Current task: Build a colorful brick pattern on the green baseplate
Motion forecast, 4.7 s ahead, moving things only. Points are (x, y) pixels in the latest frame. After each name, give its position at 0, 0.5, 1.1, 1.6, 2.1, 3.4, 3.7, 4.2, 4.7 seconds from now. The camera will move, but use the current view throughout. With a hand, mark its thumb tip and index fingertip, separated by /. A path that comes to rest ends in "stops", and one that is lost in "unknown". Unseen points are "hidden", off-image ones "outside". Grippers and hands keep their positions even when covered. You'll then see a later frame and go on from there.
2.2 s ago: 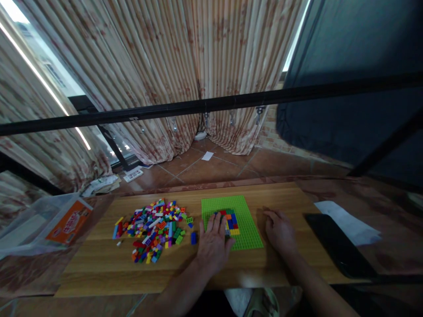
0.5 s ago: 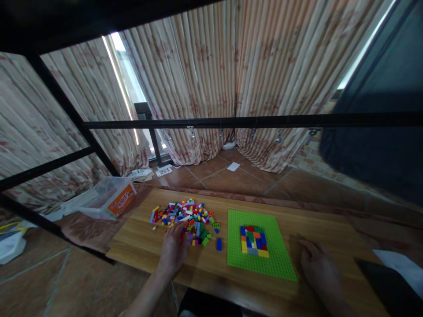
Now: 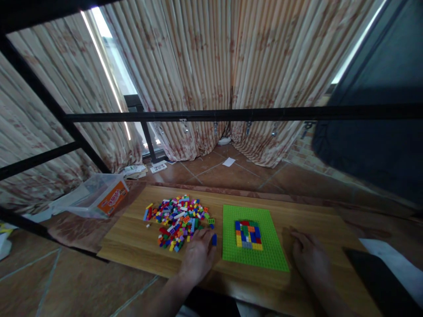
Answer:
blue rectangular brick: (214, 240) (216, 238) (215, 243) (235, 225) (239, 223) hidden hidden (240, 226) (240, 227)
left hand: (210, 247)/(217, 233) (213, 241)/(220, 235) (214, 250)/(223, 238) (230, 231)/(237, 224) (240, 230)/(243, 224) unknown

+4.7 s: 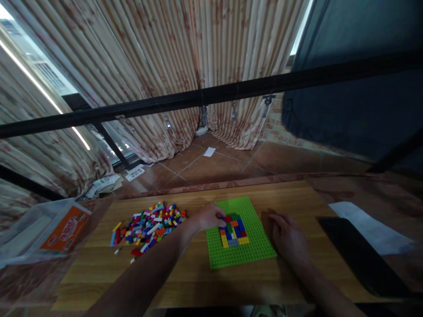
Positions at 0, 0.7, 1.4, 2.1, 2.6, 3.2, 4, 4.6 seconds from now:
blue rectangular brick: (222, 223) (224, 220) (224, 223) (228, 215) (256, 231) (249, 238) (239, 232) (239, 235)
left hand: (224, 225)/(226, 222) (224, 225)/(227, 221) (217, 249)/(220, 229) (218, 249)/(221, 231) (225, 247)/(224, 228) (230, 245)/(227, 228) (229, 247)/(226, 227) (227, 249)/(236, 232)
right hand: (275, 222)/(268, 217) (275, 222)/(267, 216) (224, 229)/(218, 218) (225, 221)/(224, 214) (253, 238)/(254, 228) (245, 244)/(246, 233) (237, 238)/(239, 225) (239, 239)/(237, 231)

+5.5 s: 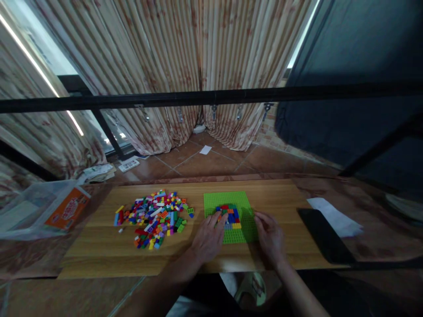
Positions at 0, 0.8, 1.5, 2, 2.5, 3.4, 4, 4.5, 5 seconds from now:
short narrow white brick: hidden hidden hidden (151, 215) (202, 227) (217, 210) (219, 210) (222, 212) (222, 212)
left hand: (222, 230)/(228, 216) (167, 240)/(171, 229) (149, 222)/(152, 215) (152, 216)/(153, 216) (198, 231)/(198, 232) (210, 213)/(214, 212) (219, 215)/(221, 211) (220, 217)/(222, 210) (221, 212)/(221, 206)

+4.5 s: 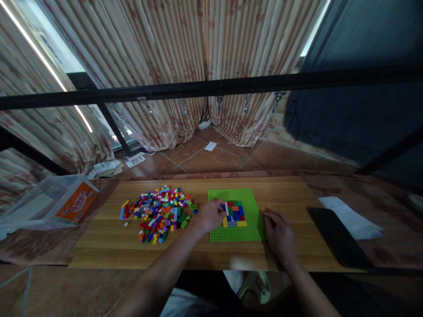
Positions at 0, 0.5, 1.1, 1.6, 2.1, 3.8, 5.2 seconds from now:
left hand: (224, 214)/(226, 207) (225, 209)/(226, 203) (226, 210)/(228, 206) (226, 210)/(227, 206) (224, 204)/(228, 207) (224, 209)/(228, 208) (218, 237)/(225, 227)
right hand: (267, 217)/(263, 216) (267, 217)/(263, 215) (255, 215)/(252, 212) (232, 211)/(235, 204) (232, 211)/(235, 204) (232, 208)/(233, 204) (238, 203)/(244, 199)

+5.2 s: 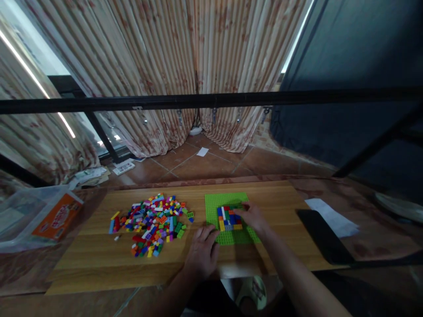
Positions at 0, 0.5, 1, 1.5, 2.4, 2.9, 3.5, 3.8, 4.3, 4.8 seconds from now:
left hand: (216, 245)/(222, 234) (217, 246)/(223, 233) (217, 245)/(223, 233) (217, 246)/(223, 233) (215, 242)/(221, 231) (214, 242)/(221, 231) (215, 242)/(221, 231) (209, 239)/(217, 229) (205, 242)/(214, 232) (168, 244)/(174, 236)
right hand: (234, 209)/(239, 205) (230, 210)/(236, 204) (231, 209)/(237, 204) (233, 207)/(236, 203) (233, 211)/(235, 204) (230, 208)/(235, 204) (228, 207)/(233, 205) (245, 206)/(245, 207) (256, 219)/(255, 218) (257, 220)/(256, 219)

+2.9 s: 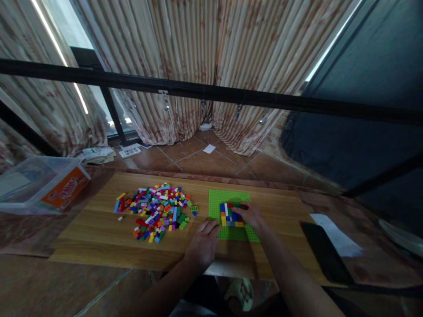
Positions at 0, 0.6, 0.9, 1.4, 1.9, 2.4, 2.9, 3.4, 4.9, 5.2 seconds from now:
left hand: (215, 239)/(223, 230) (215, 239)/(222, 230) (209, 235)/(219, 226) (206, 237)/(216, 229) (171, 233)/(177, 226) (148, 247)/(150, 240) (162, 240)/(165, 231) (148, 229)/(150, 221) (151, 219)/(151, 220) (158, 215)/(158, 215)
right hand: (233, 209)/(238, 205) (232, 208)/(237, 206) (250, 209)/(248, 210) (259, 223)/(257, 223) stops

